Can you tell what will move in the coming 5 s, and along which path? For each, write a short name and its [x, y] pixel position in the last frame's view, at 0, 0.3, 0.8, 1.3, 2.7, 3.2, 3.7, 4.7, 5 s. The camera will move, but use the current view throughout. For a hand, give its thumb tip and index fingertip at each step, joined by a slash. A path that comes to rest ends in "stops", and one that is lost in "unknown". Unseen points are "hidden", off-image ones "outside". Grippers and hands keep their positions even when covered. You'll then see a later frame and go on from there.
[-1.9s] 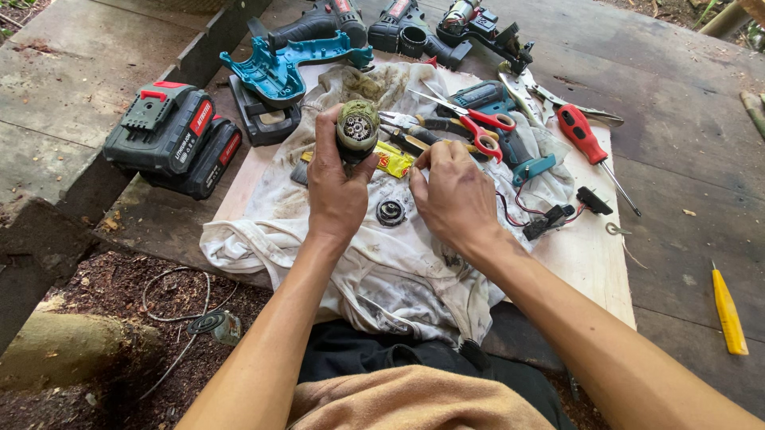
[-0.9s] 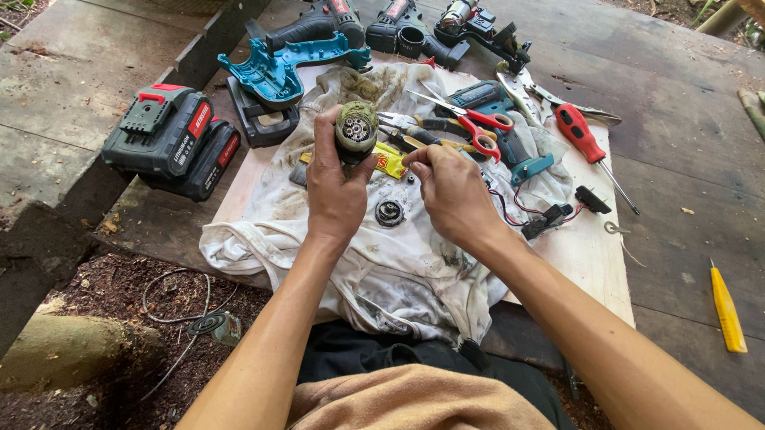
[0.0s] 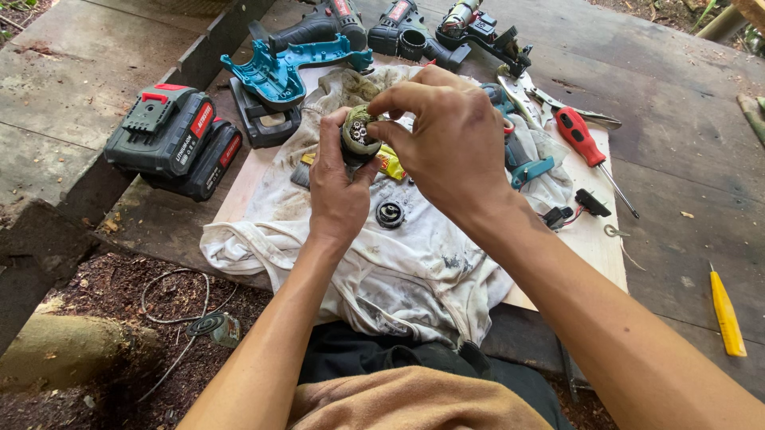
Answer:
small metal planet gear: [411, 182] [411, 182] [411, 182] [411, 182] [411, 182] [411, 182] [411, 178] [373, 124] [368, 133]
right hand: [367, 124]/[373, 105] [372, 124]/[368, 110] [376, 119]/[370, 118] [372, 116]/[373, 107] [402, 130]/[374, 122] [419, 143]/[419, 136] [411, 184]/[419, 174] [377, 132]/[383, 112] [372, 132]/[380, 116]

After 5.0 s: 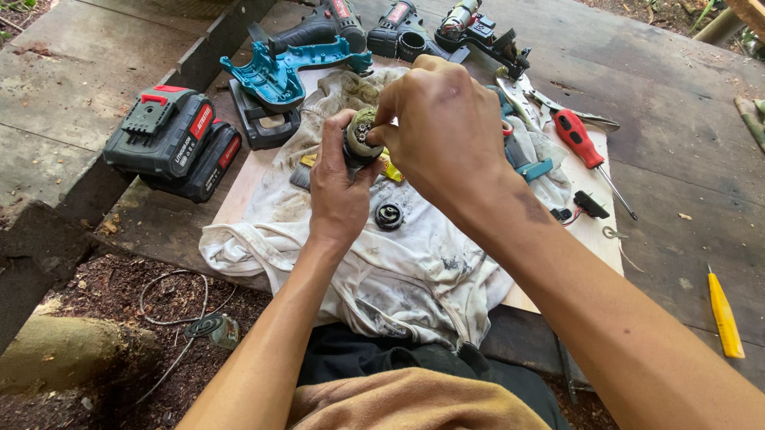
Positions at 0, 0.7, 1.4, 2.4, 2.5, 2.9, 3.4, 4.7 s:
yellow grease packet: [390, 167] [390, 167] [390, 167] [390, 167] [390, 167] [395, 152] [393, 152] [395, 136]
left hand: [377, 159]/[357, 115] [379, 159]/[355, 115] [378, 158]/[347, 110] [378, 155]/[346, 109] [375, 153]/[344, 107] [385, 155]/[352, 108] [382, 155]/[346, 109] [382, 156]/[341, 105]
right hand: [373, 133]/[381, 116] [377, 131]/[383, 122] [395, 120]/[374, 122] [419, 157]/[423, 146] [415, 160]/[421, 148] [415, 162]/[423, 143] [404, 167]/[422, 161] [403, 144]/[406, 146]

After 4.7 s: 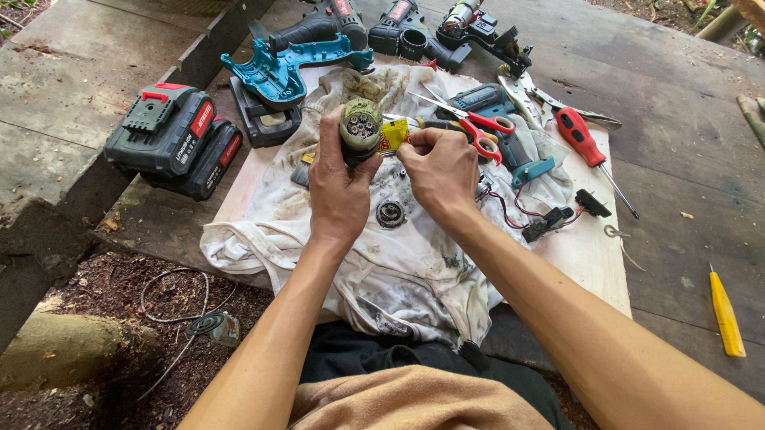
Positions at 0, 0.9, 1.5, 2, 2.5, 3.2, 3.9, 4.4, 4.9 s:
yellow grease packet: [393, 135] [392, 134] [394, 147] [392, 151] [392, 154] [394, 153] [390, 140] stops
right hand: [402, 143]/[406, 145] [401, 158]/[407, 144] [401, 166]/[403, 154] [417, 149]/[432, 154] [402, 123]/[392, 120] [409, 171]/[409, 165] [402, 140]/[400, 156] [398, 138]/[395, 148] [405, 146]/[399, 156]

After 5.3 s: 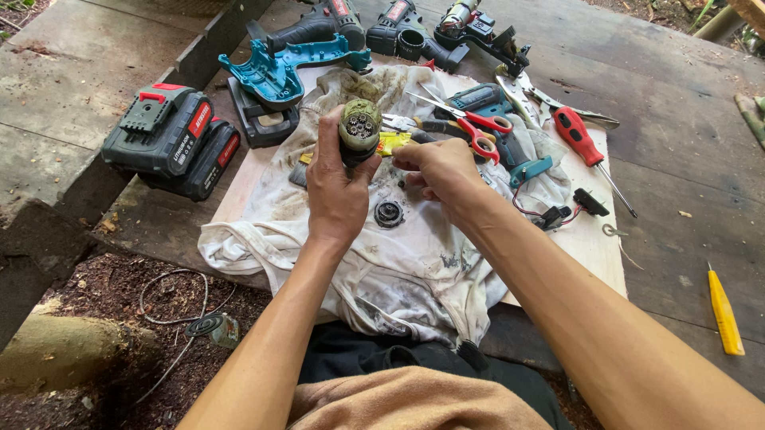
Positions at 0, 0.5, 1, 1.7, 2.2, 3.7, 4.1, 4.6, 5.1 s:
yellow grease packet: [392, 143] [393, 145] [393, 145] [391, 160] stops
small metal planet gear: [400, 184] [400, 184] [400, 184] [400, 184] [401, 183] [404, 119] [394, 112] [359, 126] hidden
right hand: [400, 150]/[397, 158] [392, 162]/[409, 166] [400, 160]/[410, 158] [413, 134]/[424, 135] [393, 186]/[410, 179] [416, 120]/[400, 117] [395, 115]/[395, 120] [366, 123]/[371, 117] [367, 128]/[365, 124]

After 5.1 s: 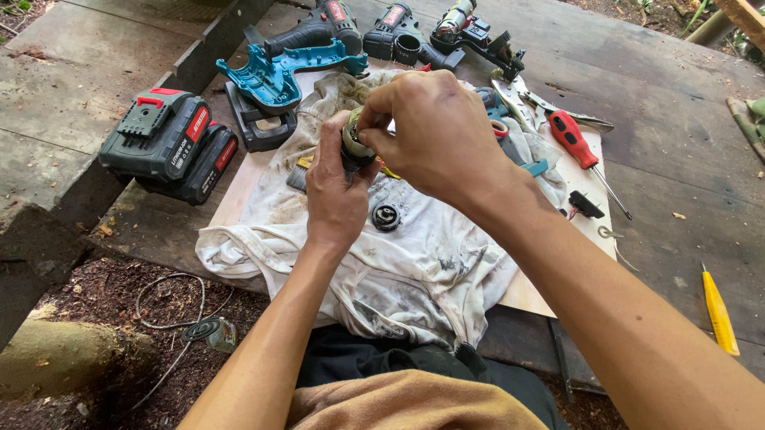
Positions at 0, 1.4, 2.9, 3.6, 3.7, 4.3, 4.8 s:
greasy cylindrical drill gearbox: [356, 139] [358, 134] [358, 123] [363, 133] stops
right hand: [367, 129]/[365, 125] [379, 140]/[375, 133] [383, 224]/[387, 189] [396, 209]/[391, 202] [390, 211]/[394, 200] [398, 206]/[403, 198] [401, 204]/[407, 198]

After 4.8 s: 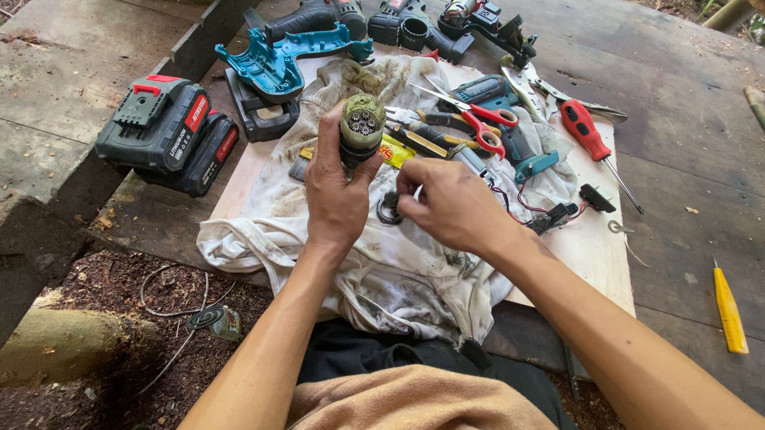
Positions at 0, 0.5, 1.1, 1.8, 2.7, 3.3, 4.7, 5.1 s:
greasy cylindrical drill gearbox: [362, 127] [364, 125] [363, 126] [367, 125] [363, 168] hidden hidden hidden
yellow grease packet: [394, 152] [394, 152] [394, 152] [394, 152] [394, 152] [400, 155] [386, 110] [388, 115]
round metal gear plate: [393, 201] [403, 182] [402, 179] [401, 176] [406, 177] [434, 154] [436, 93] [427, 103]
yellow utility knife: [306, 153] [306, 153] [306, 153] [306, 153] [342, 114] hidden hidden hidden
left hand: [384, 153]/[349, 104] [385, 153]/[351, 103] [384, 153]/[350, 103] [387, 153]/[354, 99] [335, 154]/[353, 136] [366, 130]/[357, 125] [397, 91]/[405, 97] [405, 108]/[412, 120]
right hand: [405, 200]/[410, 193] [416, 179]/[421, 176] [399, 185]/[411, 168] [409, 161]/[422, 159] [395, 190]/[411, 169] [426, 163]/[444, 148] [450, 90]/[432, 99] [436, 107]/[426, 105]

